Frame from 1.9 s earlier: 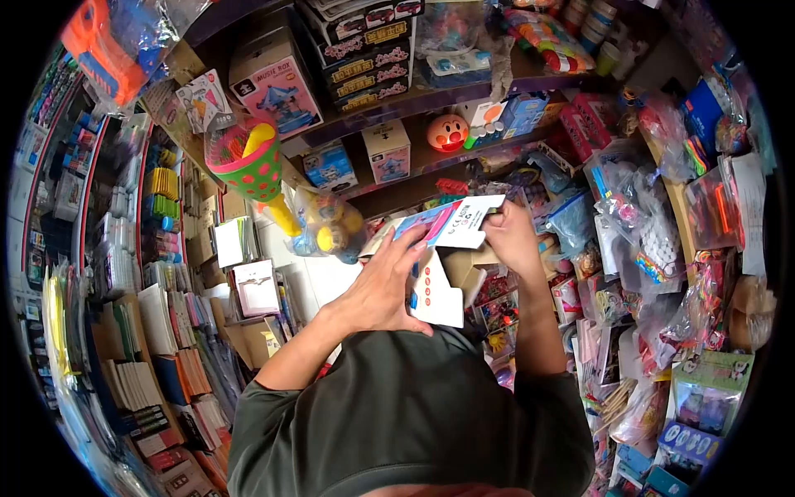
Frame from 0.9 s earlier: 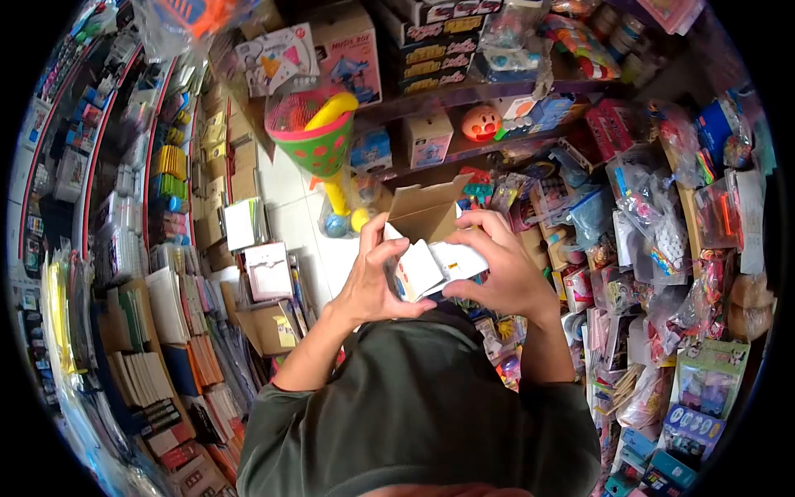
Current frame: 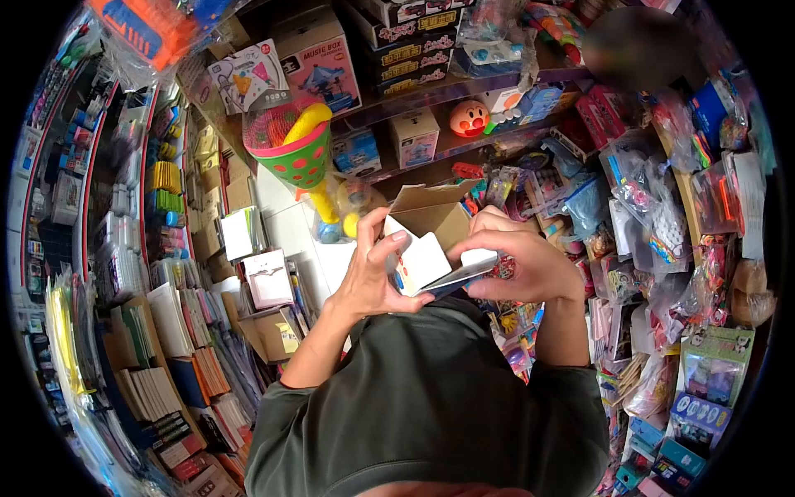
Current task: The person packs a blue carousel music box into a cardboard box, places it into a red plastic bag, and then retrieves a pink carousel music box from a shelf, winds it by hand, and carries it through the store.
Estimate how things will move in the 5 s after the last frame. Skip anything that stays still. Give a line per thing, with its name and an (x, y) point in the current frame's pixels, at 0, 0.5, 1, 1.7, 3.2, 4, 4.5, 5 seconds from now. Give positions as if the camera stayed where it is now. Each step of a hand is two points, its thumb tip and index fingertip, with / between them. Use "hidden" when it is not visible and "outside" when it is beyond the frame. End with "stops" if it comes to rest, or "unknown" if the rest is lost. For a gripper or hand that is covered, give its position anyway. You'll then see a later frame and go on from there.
white printed cardboard box with open flaps: (435, 245) (435, 247) (436, 255) (441, 272) (440, 263) (437, 264) (434, 272) (431, 274)
left hand: (430, 298)/(410, 235) (437, 296)/(431, 247) (432, 308)/(429, 264) (433, 321)/(418, 270) (428, 312)/(401, 251) (429, 315)/(419, 264) (432, 321)/(413, 269) (427, 324)/(412, 272)
right hand: (471, 291)/(459, 253) (464, 249)/(472, 209) (457, 252)/(462, 194) (454, 265)/(436, 228) (485, 256)/(463, 248) (465, 286)/(462, 247) (460, 277)/(458, 270) (453, 284)/(450, 274)

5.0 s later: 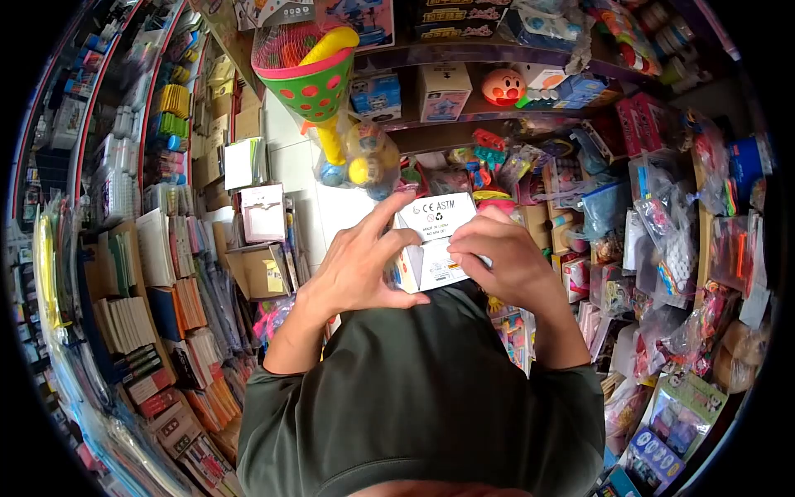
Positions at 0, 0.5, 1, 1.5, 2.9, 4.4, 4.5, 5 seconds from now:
white printed cardboard box with open flaps: (437, 244) (460, 244) (465, 197) (482, 188) (680, 30) (681, 43) stops
left hand: (422, 298)/(417, 237) (423, 294)/(431, 225) (380, 163)/(423, 163) (389, 173)/(430, 163) (460, 197)/(449, 177) (516, 190)/(526, 166) (494, 172)/(502, 145) unknown
right hand: (460, 259)/(459, 248) (470, 257)/(488, 188) (587, 204)/(580, 190) (512, 214)/(514, 200) (643, 59)/(649, 68) unknown

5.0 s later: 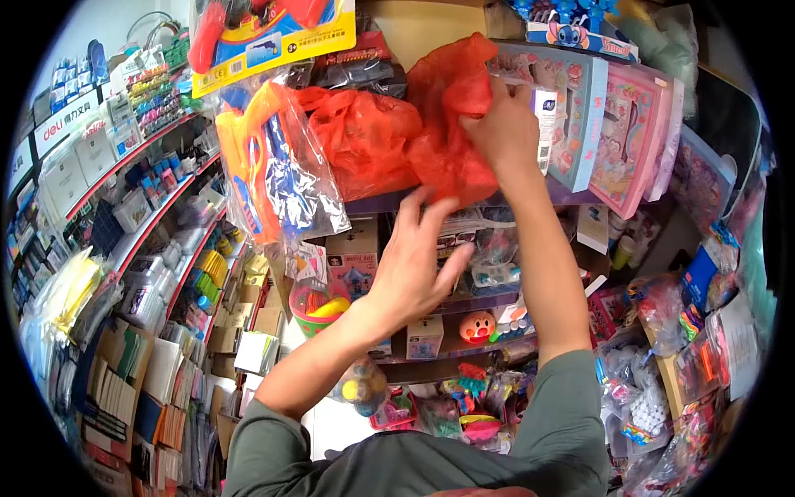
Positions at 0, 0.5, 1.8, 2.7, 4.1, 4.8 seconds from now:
red plastic bag: (452, 122) (448, 110) (392, 165) (434, 154) (421, 394) (469, 390)
blue carousel music box: hidden hidden hidden (503, 175) (515, 129) (500, 219)
pink carousel music box: hidden hidden (417, 180) (380, 147) hidden hidden
left hand: (463, 245)/(450, 198) (491, 140)/(429, 89) (413, 195)/(359, 171) (381, 164)/(328, 137) (368, 396)/(347, 366) (418, 396)/(414, 329)
right hand: (464, 117)/(492, 78) (513, 157)/(525, 126) (410, 98)/(405, 83) (480, 108)/(490, 78) (525, 113)/(547, 87) (515, 210)/(537, 164)

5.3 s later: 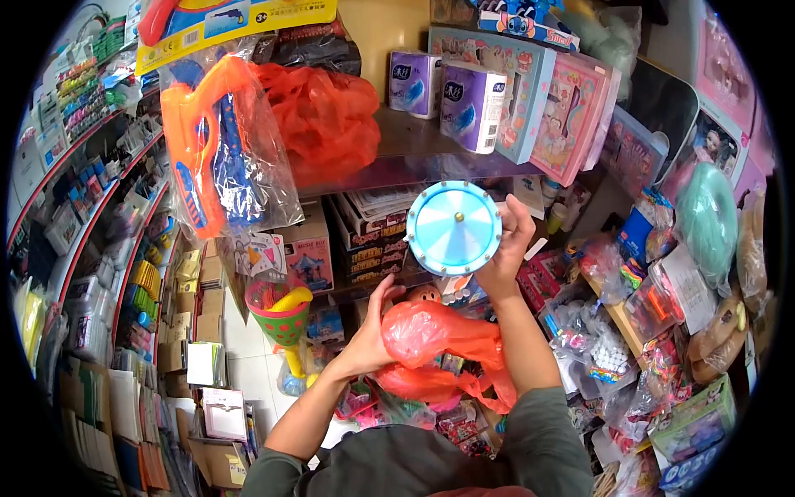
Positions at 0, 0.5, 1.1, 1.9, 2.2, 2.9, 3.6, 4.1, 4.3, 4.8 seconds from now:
red plastic bag: (445, 354) (436, 353) (430, 361) (405, 371) (411, 371) (430, 392) (441, 383) (410, 359) (415, 359) (427, 416)
blue carousel music box: (455, 229) (467, 212) (460, 80) (391, 88) (388, 90) (388, 90) hidden hidden hidden hidden
pink carousel music box: hidden (406, 332) (386, 341) (362, 359) (366, 357) (393, 389) (444, 398) (441, 386) (436, 385) (415, 394)
left hand: (422, 356)/(391, 277) (395, 322)/(398, 300) (361, 336)/(372, 326) (335, 361)/(342, 349) (341, 355)/(346, 350) (371, 362)/(380, 362) (411, 382)/(413, 384) (360, 381)/(377, 371) (375, 381)/(393, 374) (387, 381)/(411, 383)
right hand: (463, 232)/(509, 196) (488, 200)/(512, 176) (477, 52)/(507, 40) (403, 84)/(424, 66) (411, 122)/(415, 121) (408, 392)/(409, 394) (453, 384)/(449, 388) (466, 384)/(462, 389) (461, 385)/(457, 387) (445, 393)/(441, 396)

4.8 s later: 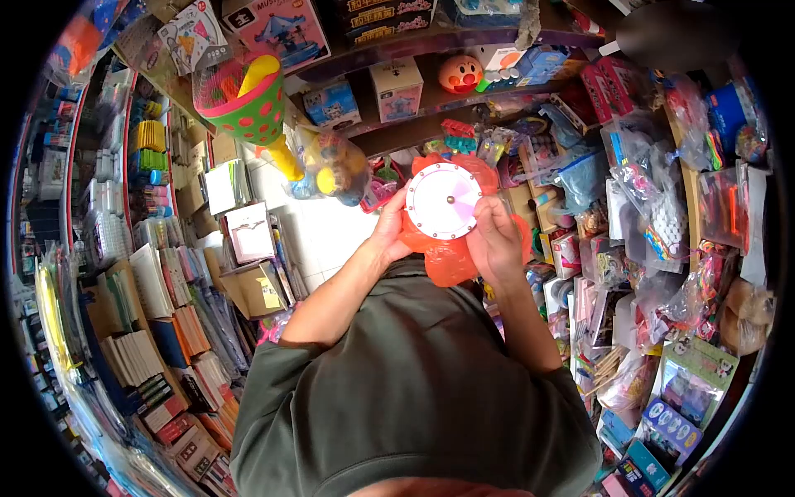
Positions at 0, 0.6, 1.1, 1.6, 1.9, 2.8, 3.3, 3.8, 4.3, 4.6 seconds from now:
red plastic bag: (457, 236) (443, 235) (438, 231) (435, 231) (436, 231) (439, 214) (413, 220) (411, 144) (355, 187) (327, 227)
pink carousel music box: (443, 201) (422, 184) (423, 176) (421, 171) (418, 169) (408, 172) (431, 180) (451, 225) (513, 225) (519, 212)
left hand: (408, 179)/(440, 182) (411, 189)/(429, 198) (415, 186)/(429, 195) (421, 184)/(447, 194) (416, 186)/(448, 190) (389, 171)/(411, 176) (382, 162)/(404, 164) (338, 157)/(351, 149) (258, 194)/(294, 171) (222, 248)/(247, 221)
right hand: (486, 209)/(479, 212) (506, 196)/(498, 197) (496, 190)/(490, 188) (499, 190)/(488, 175) (499, 191)/(487, 175) (501, 188)/(498, 176) (445, 194)/(441, 196) (470, 199)/(452, 187) (532, 221)/(517, 204) (537, 212)/(523, 194)

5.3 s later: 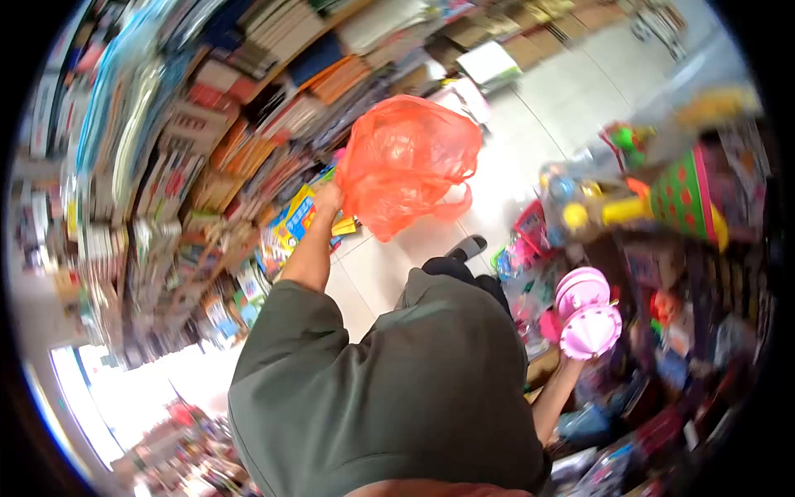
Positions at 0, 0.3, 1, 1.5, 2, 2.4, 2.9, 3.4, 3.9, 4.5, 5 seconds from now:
red plastic bag: (407, 164) (376, 187) (338, 212) (373, 133) (408, 148) stops
pink carousel music box: (586, 313) (551, 267) (495, 244) (506, 257) (532, 269) (614, 346) (628, 353) (636, 343) (596, 331) (627, 306) (693, 318)
pink Music Box carton: (733, 210) (733, 210) (733, 210) (733, 210) (733, 210) (733, 210) (733, 210) (733, 210) (733, 210) (743, 219) (739, 242)
left hand: (346, 184)/(340, 182) (341, 234)/(344, 227) (328, 205)/(330, 195) (364, 143)/(342, 130) (536, 228)/(547, 253) (585, 363)/(618, 315) (603, 383)/(627, 344) (612, 373)/(630, 330) (573, 363)/(600, 309) (595, 326)/(637, 273) (669, 307)/(717, 282)
right hand: (601, 326)/(604, 304) (566, 264)/(563, 247) (506, 236)/(500, 229) (515, 251)/(513, 239) (539, 284)/(533, 283) (594, 338)/(585, 341) (614, 384)/(605, 384) (634, 381)/(636, 372) (757, 239)/(763, 233) (741, 236)/(752, 229) (734, 266)/(744, 251)

